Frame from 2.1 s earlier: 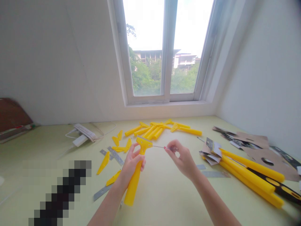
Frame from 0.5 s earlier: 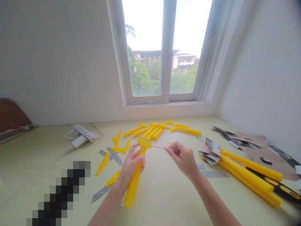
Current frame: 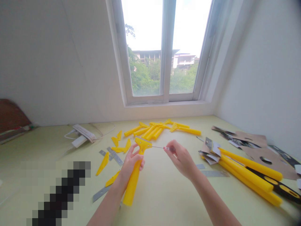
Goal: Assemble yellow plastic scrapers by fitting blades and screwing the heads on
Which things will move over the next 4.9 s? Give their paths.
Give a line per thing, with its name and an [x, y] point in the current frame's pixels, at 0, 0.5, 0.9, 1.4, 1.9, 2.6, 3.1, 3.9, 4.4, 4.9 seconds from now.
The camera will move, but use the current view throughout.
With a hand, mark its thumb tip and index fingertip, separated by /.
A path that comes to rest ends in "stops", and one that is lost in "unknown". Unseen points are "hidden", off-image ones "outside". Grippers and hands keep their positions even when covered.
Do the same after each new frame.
yellow scraper with fitted blade: [135, 171] [135, 172] [136, 171] [136, 171] [135, 172] [137, 172] [144, 165] [145, 175] [143, 173] [150, 173]
small screwdriver: [165, 148] [165, 148] [164, 148] [163, 149] [164, 148] [171, 140] [168, 150] hidden hidden hidden
left hand: [144, 155]/[139, 144] [144, 156]/[140, 145] [144, 155]/[140, 145] [143, 156]/[140, 144] [144, 156]/[141, 144] [146, 157]/[144, 144] [149, 161]/[153, 148] [152, 157]/[151, 148] [150, 154]/[150, 149] [153, 156]/[154, 148]
right hand: [168, 149]/[168, 150] [167, 149]/[168, 150] [167, 149]/[168, 150] [166, 152]/[164, 152] [166, 149]/[165, 151] [175, 141]/[171, 140] [169, 150]/[164, 147] [165, 146]/[162, 146] [164, 148]/[161, 145] [158, 151]/[154, 149]

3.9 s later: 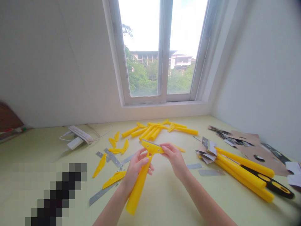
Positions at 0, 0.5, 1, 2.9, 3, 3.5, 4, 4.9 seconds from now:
yellow scraper with fitted blade: [142, 176] [141, 174] [148, 174] [142, 160] [141, 159] [145, 158] [144, 158] [142, 153]
cardboard packaging card: hidden hidden hidden [205, 143] [183, 175] [161, 176] [157, 174] [157, 155]
left hand: [149, 157]/[149, 149] [147, 155]/[148, 149] [150, 156]/[151, 148] [141, 153]/[139, 144] [138, 152]/[135, 143] [142, 152]/[134, 143] [143, 152]/[143, 149] [139, 152]/[133, 144]
right hand: [162, 146]/[160, 146] [161, 149]/[158, 146] [155, 151]/[152, 150] [220, 143]/[216, 143] [204, 168]/[196, 170] [168, 167]/[163, 169] [164, 159]/[161, 157] [160, 161]/[158, 158]

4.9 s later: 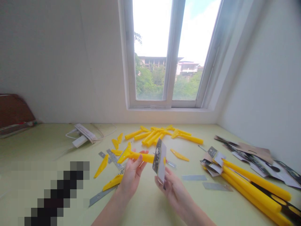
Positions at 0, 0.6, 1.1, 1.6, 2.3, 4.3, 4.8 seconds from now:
yellow scraper with fitted blade: [145, 158] [148, 160] [170, 184] [174, 183] [159, 183] [251, 172] [253, 171]
cardboard packaging card: [160, 161] [156, 167] [160, 170] [170, 160] [148, 158] [227, 158] [229, 152]
left hand: [142, 156]/[137, 148] [145, 157]/[142, 145] [154, 165]/[160, 163] [171, 198]/[174, 175] [146, 158]/[152, 156] [155, 169]/[159, 172] [156, 169]/[160, 172]
right hand: [163, 168]/[161, 164] [164, 169]/[157, 163] [163, 172]/[159, 172] [172, 167]/[169, 159] [155, 180]/[153, 168] [222, 146]/[228, 153] [230, 139]/[225, 142]

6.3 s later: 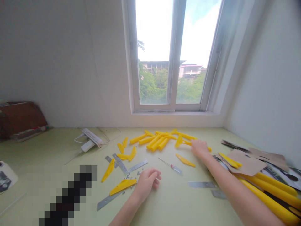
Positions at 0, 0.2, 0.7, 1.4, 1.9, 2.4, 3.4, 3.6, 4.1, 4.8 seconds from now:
small screwdriver: [170, 166] [170, 166] [170, 166] [170, 166] [170, 166] [171, 164] [181, 164] [180, 165] [181, 164] [193, 155]
yellow scraper handle: [193, 144] [182, 134] [146, 193] [149, 201] [151, 200] stops
yellow plastic clamp plate: [185, 161] [185, 161] [180, 161] [173, 160] [160, 164] [168, 180] [165, 173] [164, 172] [164, 171] [171, 175]
left hand: [157, 172]/[161, 175] [155, 168]/[159, 168] [146, 160]/[152, 164] [156, 173]/[151, 177] [160, 168]/[164, 169] [167, 172]/[168, 173] [164, 166]/[164, 165] [164, 165]/[165, 165] [163, 164]/[163, 163] [172, 178]/[173, 180]
right hand: [192, 144]/[191, 144] [182, 139]/[184, 139] [173, 159]/[173, 160] [177, 155]/[177, 163] [165, 170]/[161, 175] [174, 165]/[175, 166] [182, 165]/[178, 167] [181, 165]/[179, 168] [182, 163]/[178, 167] [194, 153]/[192, 153]

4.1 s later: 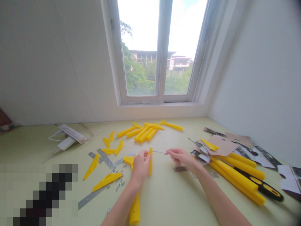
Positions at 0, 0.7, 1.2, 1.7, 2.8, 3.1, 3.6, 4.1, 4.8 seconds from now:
small screwdriver: [166, 153] [177, 143] [167, 152] [162, 155] [162, 157] [168, 153] [165, 154] [164, 156] [162, 157]
yellow plastic clamp plate: [150, 161] [157, 164] [158, 164] stops
left hand: [150, 154]/[150, 153] [158, 167]/[159, 168] [157, 167]/[160, 167] [156, 166]/[158, 166] [158, 166]/[160, 164] [158, 165]/[161, 162] [158, 164]/[160, 167] [158, 164]/[160, 167] [159, 163]/[162, 165]
right hand: [168, 152]/[165, 156] [179, 141]/[177, 142] [166, 148]/[166, 153] [162, 152]/[162, 157] [162, 155]/[162, 160] [167, 152]/[166, 156] unknown

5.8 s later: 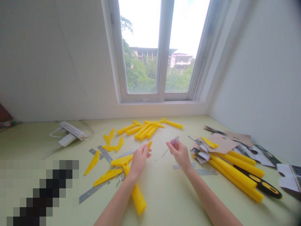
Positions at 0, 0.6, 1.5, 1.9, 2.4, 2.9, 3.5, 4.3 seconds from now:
yellow scraper handle: [133, 184] [133, 184] [131, 186] [129, 186] [104, 137] [107, 157] [131, 169] [142, 180]
yellow plastic clamp plate: [149, 146] [149, 153] [165, 139] [161, 150] stops
metal scraper blade: [125, 155] [125, 155] [125, 155] [125, 155] [125, 155] [124, 154] [150, 137] hidden
left hand: [148, 146]/[150, 145] [146, 149]/[147, 146] [130, 167]/[125, 158] [130, 165]/[127, 157] [102, 131]/[101, 130] [108, 137]/[110, 142] [135, 145]/[136, 148] [149, 154]/[150, 157]
right hand: [168, 142]/[170, 145] [166, 149]/[163, 148] [168, 142]/[167, 144] [167, 151]/[165, 153] [146, 161]/[140, 159] [131, 153]/[128, 154] [153, 141]/[152, 139] [164, 140]/[160, 139]

